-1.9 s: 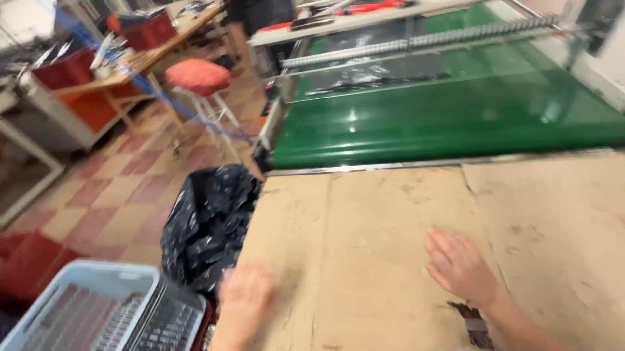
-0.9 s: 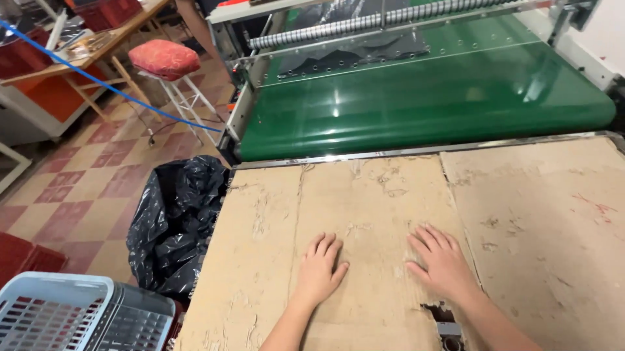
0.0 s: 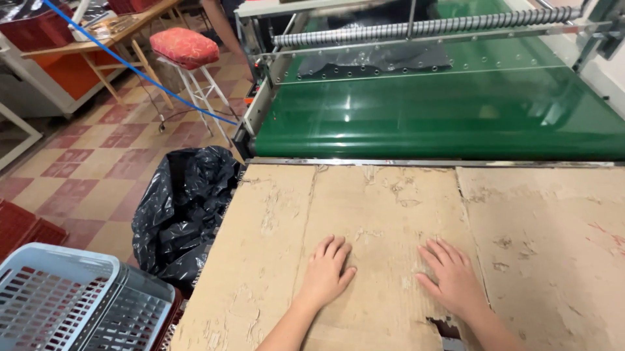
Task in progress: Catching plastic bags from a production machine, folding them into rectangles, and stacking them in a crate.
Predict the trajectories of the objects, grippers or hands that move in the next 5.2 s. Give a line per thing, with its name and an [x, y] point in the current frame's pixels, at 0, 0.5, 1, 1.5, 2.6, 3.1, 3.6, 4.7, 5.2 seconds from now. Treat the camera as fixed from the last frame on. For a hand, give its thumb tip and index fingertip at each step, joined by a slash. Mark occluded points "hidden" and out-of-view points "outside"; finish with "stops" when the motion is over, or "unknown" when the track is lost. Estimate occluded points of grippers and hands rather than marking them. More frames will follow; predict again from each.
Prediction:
left hand: [353, 268]/[349, 245] [353, 267]/[349, 245] [354, 268]/[349, 246] [353, 268]/[349, 247] [353, 268]/[349, 245] [367, 282]/[363, 251] stops
right hand: [417, 273]/[419, 248] [411, 283]/[419, 247] [411, 283]/[419, 248] [410, 284]/[418, 248] [412, 284]/[420, 249] [389, 315]/[394, 263] stops

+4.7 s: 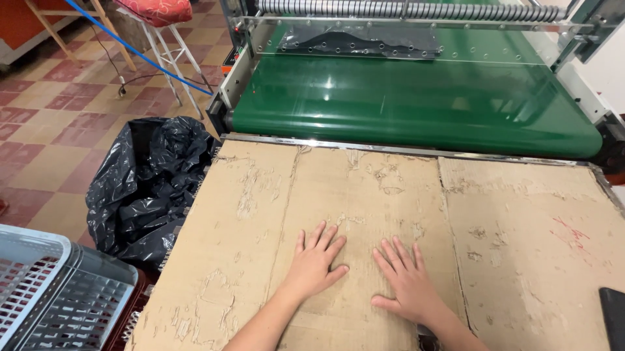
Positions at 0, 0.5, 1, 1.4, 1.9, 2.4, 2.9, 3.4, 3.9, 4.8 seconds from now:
black plastic bag bundle: [359, 35] [359, 35] [359, 35] [375, 103] [426, 253] outside [359, 241] [356, 269] [352, 269] [342, 245]
left hand: [347, 269]/[344, 238] [346, 267]/[343, 238] [325, 152]/[332, 159] [309, 153]/[306, 153] [168, 304]/[188, 318] [10, 204]/[12, 198] [196, 270]/[172, 274] [168, 325]/[161, 342] [349, 258]/[354, 234] [358, 239]/[351, 212]
right hand: [369, 300]/[374, 251] [368, 299]/[373, 250] [361, 301]/[374, 250] [379, 286]/[376, 252] [472, 246]/[495, 226] outside [488, 319]/[484, 301] outside [355, 304]/[357, 266] [445, 175]/[456, 168]

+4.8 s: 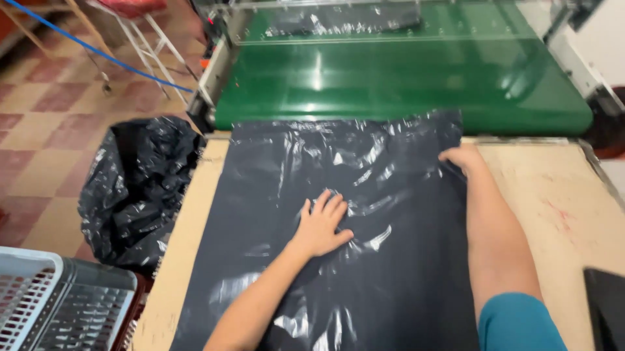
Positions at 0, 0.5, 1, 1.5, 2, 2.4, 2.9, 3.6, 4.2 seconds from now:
black plastic bag bundle: [337, 239] [354, 285] [342, 281] [346, 280] [325, 267] [332, 269] [330, 275] [342, 266] [335, 340]
left hand: [352, 234]/[344, 206] [210, 169]/[242, 184] [228, 186]/[217, 183] [241, 188]/[237, 178] [195, 252]/[198, 253] [199, 303]/[205, 301] [324, 269]/[325, 241] [233, 313]/[223, 270] [300, 279]/[314, 296]
right hand: [437, 160]/[448, 152] [475, 214]/[476, 209] [469, 217]/[462, 213] [442, 190]/[442, 186] [482, 274]/[459, 263] [457, 308]/[444, 303] [333, 266]/[343, 236] [411, 256]/[425, 235] outside/[343, 334]

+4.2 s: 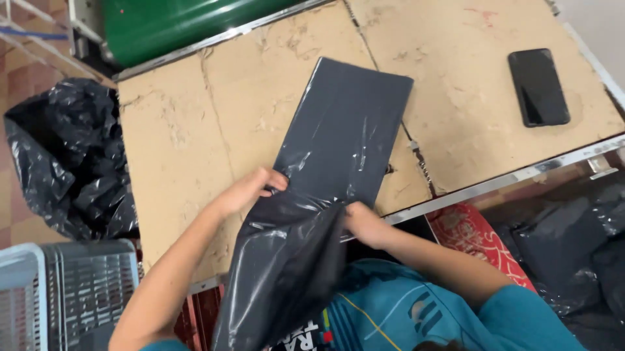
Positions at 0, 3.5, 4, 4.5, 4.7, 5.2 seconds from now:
black plastic bag bundle: [312, 200] outside hidden hidden hidden hidden
left hand: [264, 167]/[285, 180] outside [50, 317]/outside [296, 135]/[283, 108] [290, 131]/[270, 110] [300, 147]/[291, 126]

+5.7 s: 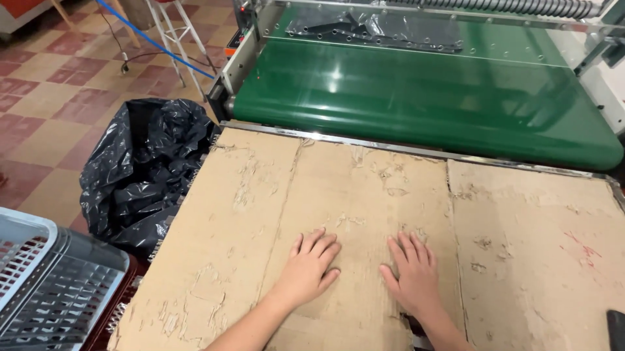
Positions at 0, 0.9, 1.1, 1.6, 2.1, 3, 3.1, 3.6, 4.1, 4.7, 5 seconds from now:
left hand: [337, 271]/[339, 246] [279, 238]/[283, 206] [305, 271]/[302, 219] [325, 250]/[304, 216] [326, 255]/[323, 231] [334, 266]/[336, 261] stops
right hand: [383, 266]/[389, 239] [358, 304]/[359, 252] [377, 280]/[387, 236] [366, 278]/[374, 245] [369, 279]/[375, 247] [368, 278]/[373, 246] [368, 278]/[373, 247] [369, 277]/[375, 245] [369, 278]/[375, 247] [369, 277]/[375, 244] [387, 265]/[406, 230]

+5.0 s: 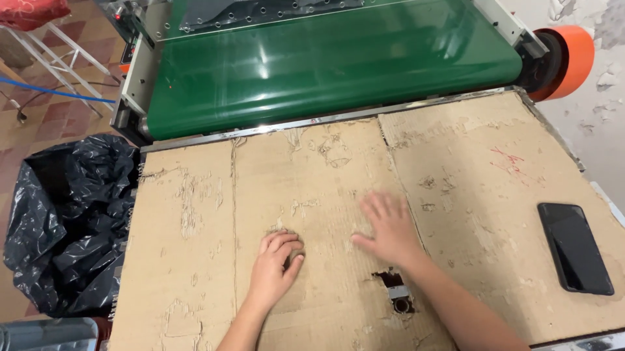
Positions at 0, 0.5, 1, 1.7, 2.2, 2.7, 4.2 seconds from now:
black plastic bag bundle: [271, 11] [271, 11] [271, 11] [315, 95] [367, 325] outside [333, 283]
left hand: [301, 256]/[303, 249] [302, 252]/[304, 249] [283, 135]/[284, 143] [219, 145]/[223, 153] outside outside outside
right hand: [351, 236]/[359, 197] [364, 221]/[381, 186] [363, 226]/[370, 197] [373, 215]/[372, 200] [434, 243]/[427, 224] outside [507, 329]/[493, 322]

